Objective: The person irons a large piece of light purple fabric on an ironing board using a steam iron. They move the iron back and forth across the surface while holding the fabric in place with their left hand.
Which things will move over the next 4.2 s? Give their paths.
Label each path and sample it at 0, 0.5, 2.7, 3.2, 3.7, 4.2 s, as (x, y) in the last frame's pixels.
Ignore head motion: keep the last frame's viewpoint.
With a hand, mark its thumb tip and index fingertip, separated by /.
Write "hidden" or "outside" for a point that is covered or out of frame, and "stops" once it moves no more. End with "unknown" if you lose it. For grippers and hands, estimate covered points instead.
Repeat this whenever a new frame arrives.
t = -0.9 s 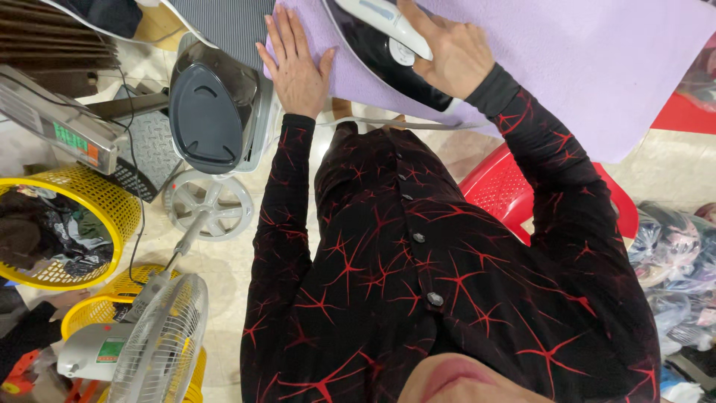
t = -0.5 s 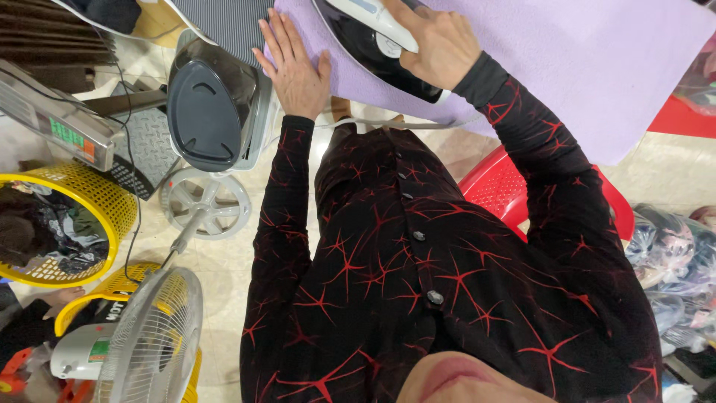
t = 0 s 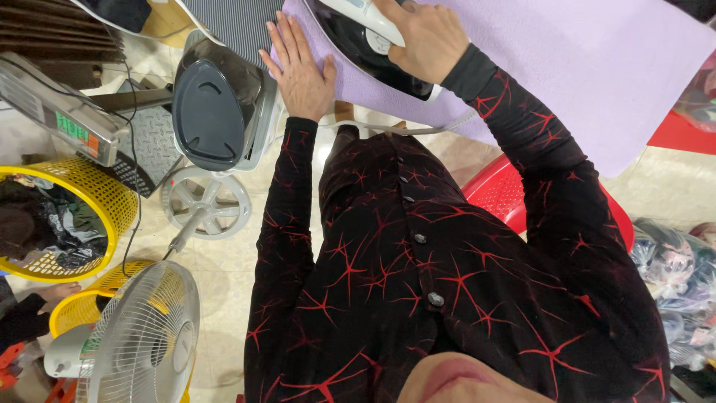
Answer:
black and white steam iron: (371, 36) (373, 23) hidden hidden (471, 34) (449, 61)
left hand: (330, 57)/(289, 19) (330, 57)/(287, 20) (349, 29)/outside (348, 26)/outside (347, 33)/outside (345, 44)/(324, 3)
right hand: (399, 44)/outside (390, 23)/(392, 2) unknown

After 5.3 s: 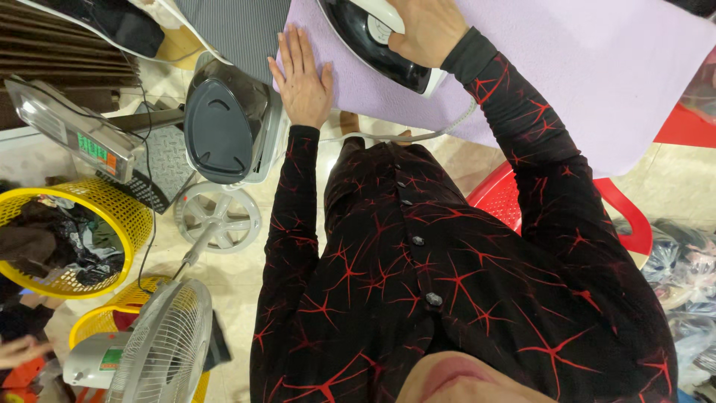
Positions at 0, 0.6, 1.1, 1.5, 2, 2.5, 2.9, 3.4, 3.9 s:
black and white steam iron: (376, 31) (366, 45) (393, 69) (426, 59) (429, 42) (457, 54) (474, 73) (513, 92) (516, 101)
left hand: (328, 63)/(299, 30) (335, 78)/(290, 41) (334, 92)/(283, 38) (340, 41)/outside (372, 40)/(353, 1) (373, 40)/outside (371, 45)/(351, 6) (369, 48)/(351, 9) (434, 70)/(444, 32)
right hand: (395, 36)/(385, 4) (393, 52)/(361, 1) (421, 82)/(390, 36) (445, 75)/(451, 18) (446, 42)/(455, 18) (473, 58)/(487, 31) (494, 82)/(506, 44) (530, 101)/(548, 65) (524, 115)/(557, 77)

